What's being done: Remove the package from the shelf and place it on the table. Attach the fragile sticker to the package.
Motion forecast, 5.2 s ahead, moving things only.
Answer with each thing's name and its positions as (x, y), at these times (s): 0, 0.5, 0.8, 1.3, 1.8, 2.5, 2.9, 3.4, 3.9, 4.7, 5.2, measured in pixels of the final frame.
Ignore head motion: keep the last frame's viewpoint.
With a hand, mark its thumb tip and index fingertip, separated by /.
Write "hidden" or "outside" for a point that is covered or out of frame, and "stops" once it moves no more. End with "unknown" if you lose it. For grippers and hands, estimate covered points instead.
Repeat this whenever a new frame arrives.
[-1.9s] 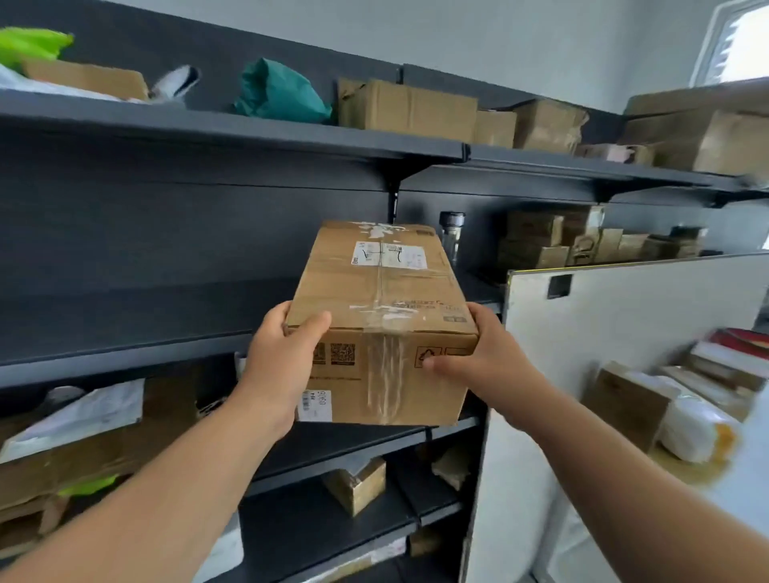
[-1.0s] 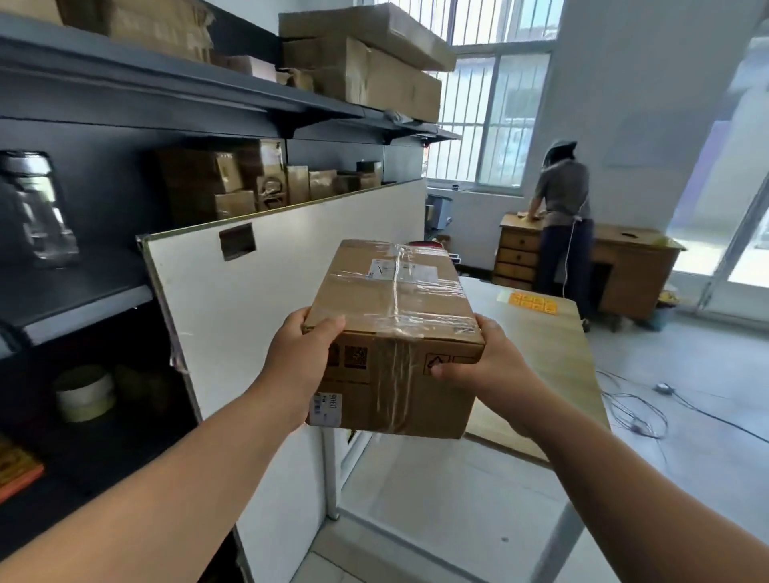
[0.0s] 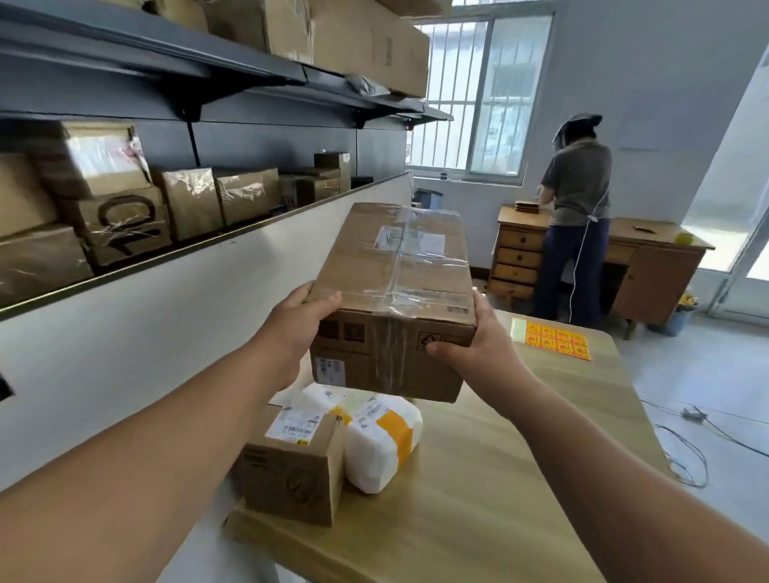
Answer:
large SF Express cardboard box: (394, 298) (367, 326) (358, 351) (361, 355) (374, 351) stops
left hand: (340, 288)/(340, 277) (322, 317)/(318, 304) (311, 337)/(316, 328) (332, 339)/(318, 320) (485, 369)/(483, 307) outside outside outside outside (596, 306)/(559, 291) (467, 295)/(444, 305)
right hand: (425, 345)/(452, 288) (389, 358)/(403, 316) (370, 379)/(389, 343) (374, 367)/(394, 345) (527, 403)/(557, 352) unknown

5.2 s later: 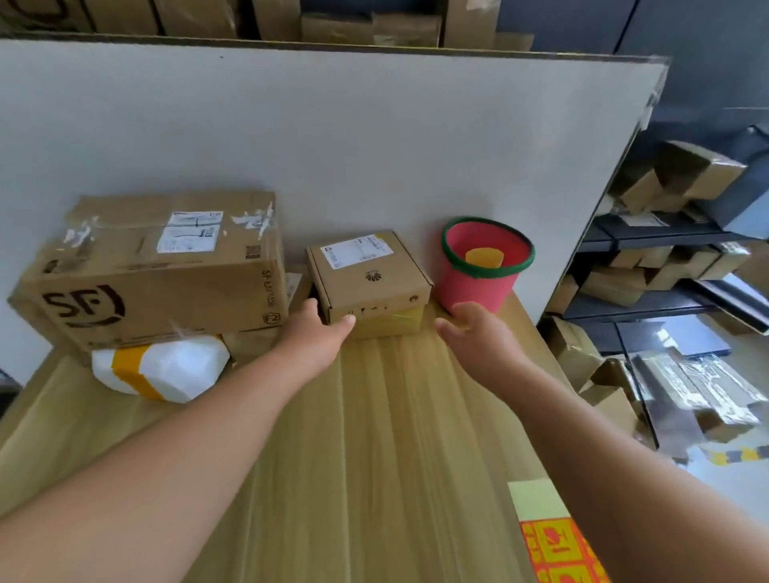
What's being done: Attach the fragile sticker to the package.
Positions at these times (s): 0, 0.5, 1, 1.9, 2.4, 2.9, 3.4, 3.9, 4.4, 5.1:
flat Huawei cardboard box: (368, 274) (369, 272) (389, 313) outside outside (375, 580) (386, 581) stops
sheet of red and yellow fragile stickers: (555, 539) (555, 539) (555, 539) (555, 539) (555, 539) (555, 539) (555, 539) (555, 539) (605, 578) (617, 526)
left hand: (351, 312)/(317, 298) (338, 291)/(314, 298) (354, 368)/(333, 357) outside/(212, 547) outside outside/(293, 533) outside/(512, 509) (549, 537)/(520, 462) (567, 521)/(530, 466) (565, 534)/(567, 517)
right hand: (438, 318)/(448, 317) (416, 276)/(427, 277) (444, 339)/(451, 341) outside/(370, 560) outside outside/(462, 564) outside (589, 562)/(635, 523) (585, 554)/(629, 515) (572, 563)/(581, 548)

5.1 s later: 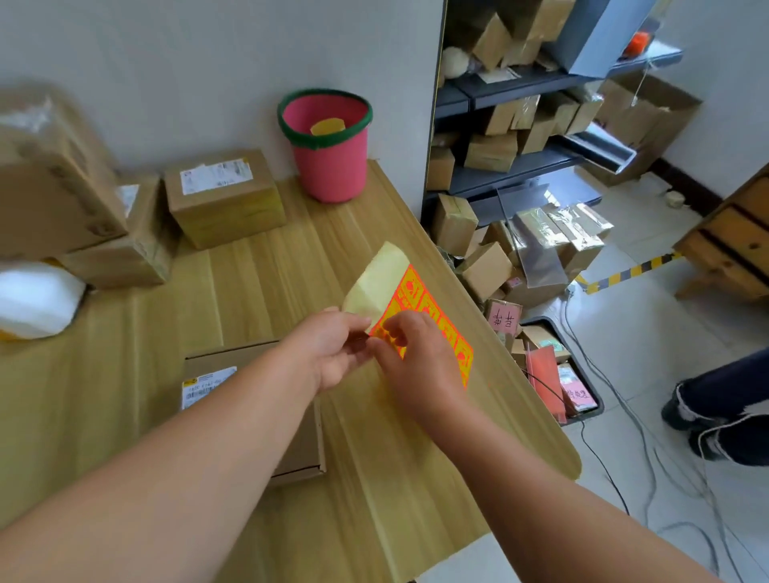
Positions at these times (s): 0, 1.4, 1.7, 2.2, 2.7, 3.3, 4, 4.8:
sheet of red and yellow fragile stickers: (406, 307) (381, 316) (397, 245) (371, 275) (375, 292) (378, 302) stops
red and yellow fragile sticker: (384, 331) (403, 314) (449, 270) (435, 277) (364, 299) (237, 344) (169, 409) (232, 381)
left hand: (372, 325)/(374, 314) (379, 316)/(384, 292) (371, 288)/(382, 269) (301, 291)/(310, 276) (307, 302)/(299, 280) (203, 356)/(204, 364) (146, 396)/(135, 403) (177, 381)/(168, 361)
right hand: (369, 339)/(380, 330) (417, 300)/(413, 314) (481, 258)/(471, 274) (450, 267)/(442, 278) (384, 296)/(377, 303) (263, 343)/(256, 338) (195, 390)/(192, 400) (256, 372)/(248, 387)

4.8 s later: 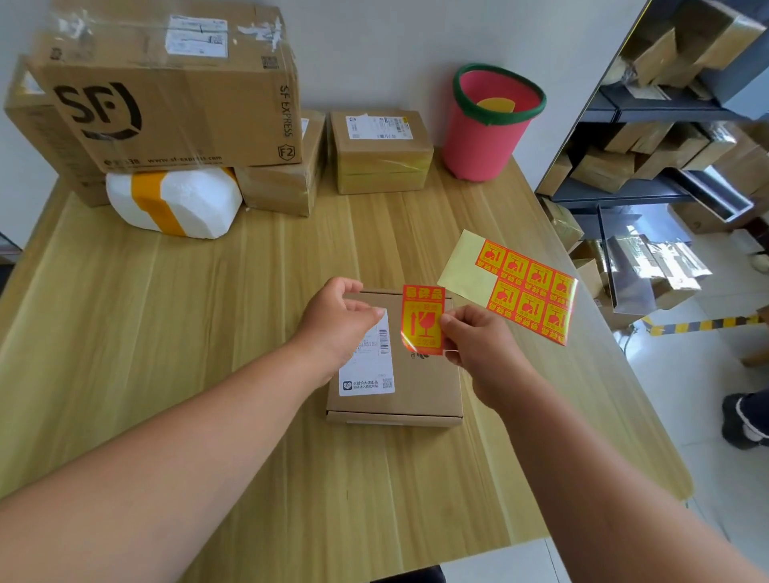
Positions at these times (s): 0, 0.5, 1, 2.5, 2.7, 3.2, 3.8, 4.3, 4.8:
flat Huawei cardboard box: (395, 361) (395, 361) (395, 361) (395, 361) (395, 361) (395, 361) (395, 361) (398, 354) (356, 311)
red and yellow fragile sticker: (423, 320) (414, 345) (408, 348) (405, 351) (410, 349) (408, 348) (409, 353) (409, 353) (361, 306)
left hand: (379, 306)/(366, 287) (375, 364)/(374, 333) (376, 368)/(374, 340) (404, 355)/(397, 316) (410, 361)/(405, 318) (398, 386)/(407, 348) (394, 416)/(402, 368) (367, 414)/(325, 339) (323, 371)/(275, 308)
right hand: (442, 318)/(440, 329) (430, 337)/(426, 345) (426, 337)/(422, 344) (412, 354)/(413, 320) (417, 356)/(421, 317) (426, 392)/(416, 366) (427, 423)/(424, 377) (402, 428)/(443, 370) (373, 375)/(404, 314)

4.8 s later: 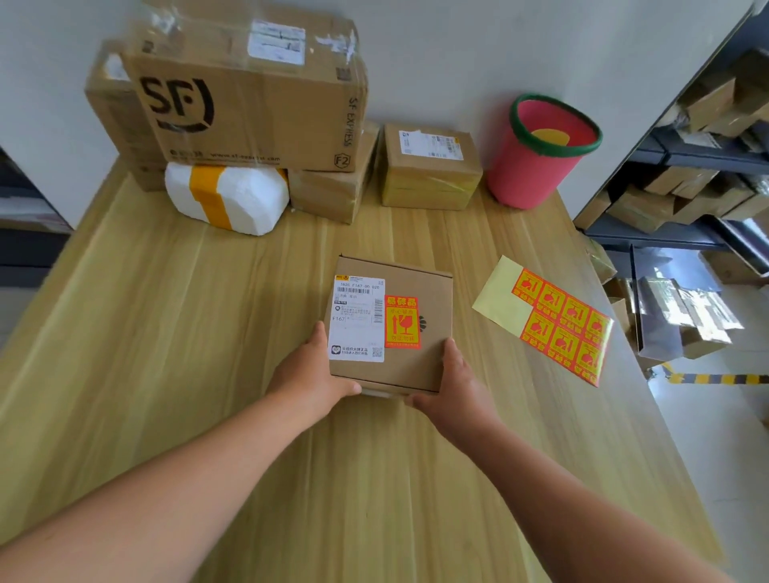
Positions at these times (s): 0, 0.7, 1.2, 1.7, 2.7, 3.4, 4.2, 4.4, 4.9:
flat Huawei cardboard box: (392, 326) (538, 250) (547, 242) stops
small cardboard box with yellow tape: (431, 166) (431, 166) (431, 166) (431, 166) (442, 209) (398, 314) (432, 331) stops
red and yellow fragile sticker: (402, 322) (551, 244) (557, 237) stops
left hand: (358, 383)/(317, 313) (526, 285)/(489, 243) (527, 268)/(512, 234) (461, 206)/(435, 174) (426, 231)/(391, 215) (360, 339)/(324, 305) (426, 350)/(381, 305) (491, 314)/(469, 259) (573, 316)/(574, 272)
right hand: (408, 394)/(444, 335) (565, 301)/(589, 258) (574, 285)/(592, 244) (493, 202)/(513, 169) (480, 232)/(489, 215) (443, 320)/(467, 306) (463, 342)/(481, 315) (523, 324)/(541, 312) (600, 328)/(630, 331)

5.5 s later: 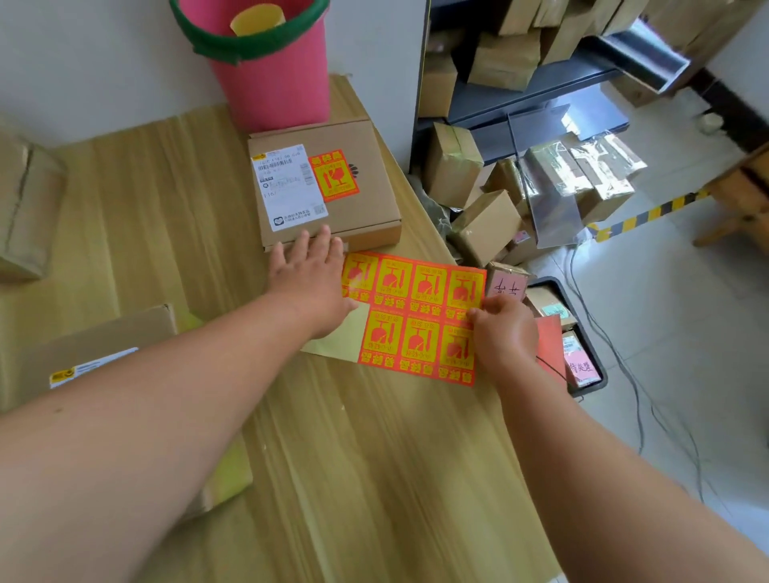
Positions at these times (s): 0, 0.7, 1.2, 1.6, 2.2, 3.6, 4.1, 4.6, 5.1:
sheet of red and yellow fragile stickers: (396, 315) (399, 310) (429, 365) (393, 467) outside outside (383, 510) outside outside
red and yellow fragile sticker: hidden hidden hidden hidden outside (542, 382) (440, 434) (182, 497) outside
left hand: (357, 289)/(333, 226) (364, 300)/(353, 241) (357, 308)/(340, 234) (234, 424)/(251, 420) outside (382, 422)/(419, 406) (295, 500)/(314, 476) (126, 467)/(135, 523) outside
right hand: (475, 304)/(474, 304) (460, 306)/(467, 309) (519, 332)/(517, 331) (526, 369)/(535, 348) outside (609, 338)/(577, 373) (461, 398)/(448, 425) (238, 496)/(202, 530) outside

